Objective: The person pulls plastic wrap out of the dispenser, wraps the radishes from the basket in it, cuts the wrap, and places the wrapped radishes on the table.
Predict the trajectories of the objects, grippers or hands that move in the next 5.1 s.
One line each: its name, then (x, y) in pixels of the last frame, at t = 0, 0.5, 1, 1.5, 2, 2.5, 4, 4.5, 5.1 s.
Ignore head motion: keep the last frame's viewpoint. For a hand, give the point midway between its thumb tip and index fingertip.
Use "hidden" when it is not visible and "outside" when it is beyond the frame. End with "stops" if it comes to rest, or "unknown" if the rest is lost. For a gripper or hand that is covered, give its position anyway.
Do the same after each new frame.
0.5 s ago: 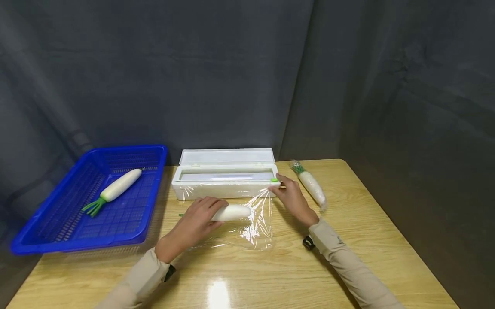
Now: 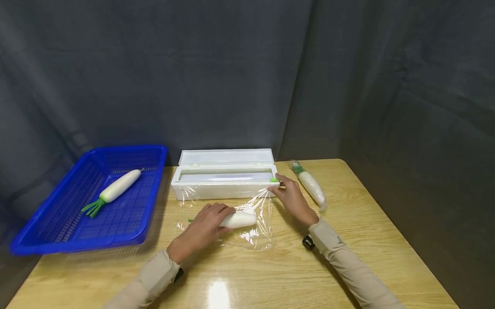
sheet of clear plastic wrap: (228, 223) (228, 223) (228, 223) (228, 223) (228, 223) (228, 223) (228, 219) (227, 215) (228, 212)
left hand: (235, 224) (237, 227) (232, 229) (224, 235) (212, 249) (205, 250) (193, 242) (194, 222) (191, 217)
right hand: (275, 182) (275, 182) (276, 182) (276, 184) (270, 194) (259, 216) (271, 240) (267, 220) (267, 214)

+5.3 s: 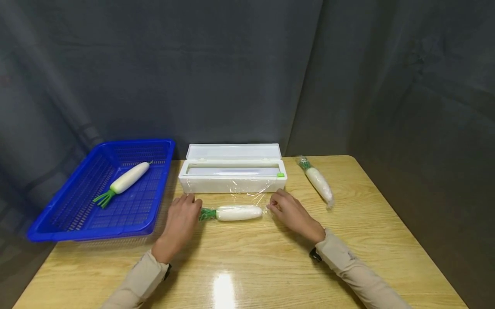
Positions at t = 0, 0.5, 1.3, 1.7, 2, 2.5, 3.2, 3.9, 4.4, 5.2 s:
white radish with green leaves: (234, 213) (233, 214) (233, 210) (233, 208) (233, 207) (233, 207) (234, 205) stops
left hand: (196, 211) (196, 213) (227, 216) (226, 210) (223, 207) (223, 206) (223, 204) (211, 199) (210, 200) (230, 202)
right hand: (272, 208) (250, 220) (249, 215) (249, 211) (250, 209) (250, 208) (248, 207) (250, 204) (249, 204) (254, 200)

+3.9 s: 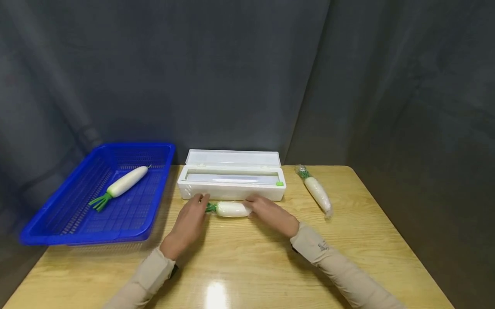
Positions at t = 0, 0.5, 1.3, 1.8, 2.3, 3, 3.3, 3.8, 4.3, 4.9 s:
left hand: (209, 205) (208, 206) (228, 209) (228, 206) (228, 207) (229, 205) (228, 206) (229, 210) (231, 213) (247, 206)
right hand: (249, 211) (247, 211) (253, 207) (265, 210) (258, 209) (257, 211) (257, 208) (274, 180) (277, 183) (280, 190)

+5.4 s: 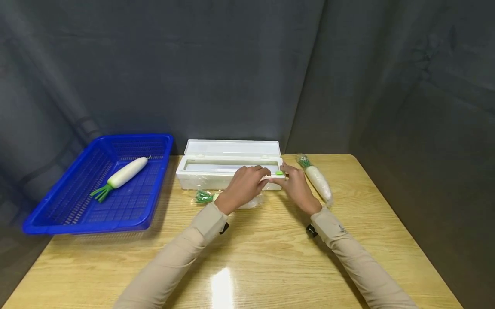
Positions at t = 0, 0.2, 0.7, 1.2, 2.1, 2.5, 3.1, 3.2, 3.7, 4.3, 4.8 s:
green slide cutter on the dispenser: (279, 173) (279, 173) (281, 173) (280, 174) (256, 173) (247, 173) (234, 173) (226, 172) (211, 171) hidden hidden
left hand: (271, 179) (275, 175) (284, 174) (279, 174) (258, 174) (249, 175) (236, 173) (229, 173) (212, 171) (211, 170) (207, 170)

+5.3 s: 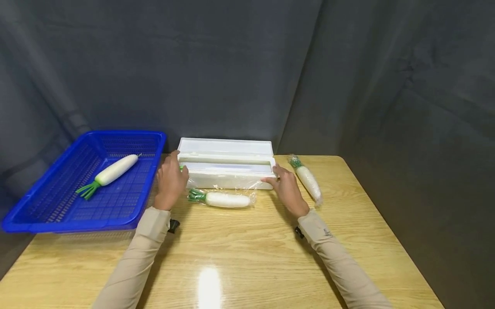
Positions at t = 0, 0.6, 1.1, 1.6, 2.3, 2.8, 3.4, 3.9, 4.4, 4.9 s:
white radish with green leaves: (224, 200) (224, 200) (224, 200) (225, 200) (226, 206) (228, 209) (229, 212) (231, 211) (232, 208) (234, 205)
sheet of clear plastic wrap: (224, 196) (224, 196) (225, 196) (225, 195) (228, 200) (229, 203) (231, 207) stops
left hand: (181, 159) (201, 174) (221, 202) (222, 206) (226, 211) (230, 214) (234, 217) (233, 212) (233, 211) (233, 208)
right hand: (269, 174) (269, 174) (271, 180) (269, 180) (243, 203) (242, 210) (245, 216) (246, 218) (247, 212) (255, 204)

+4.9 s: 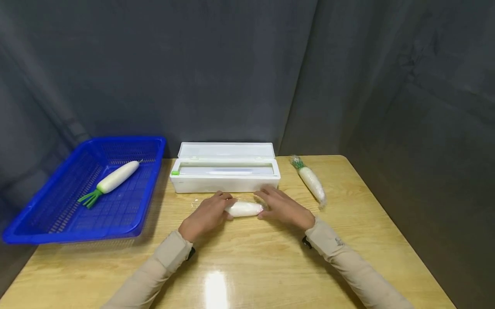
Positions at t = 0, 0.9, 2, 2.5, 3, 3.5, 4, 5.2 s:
left hand: (236, 211) (233, 203) (232, 206) (229, 203) (228, 212) (227, 211) (225, 214) (224, 204)
right hand: (258, 207) (249, 203) (248, 206) (250, 206) (264, 211) (272, 212) (267, 210) (249, 206)

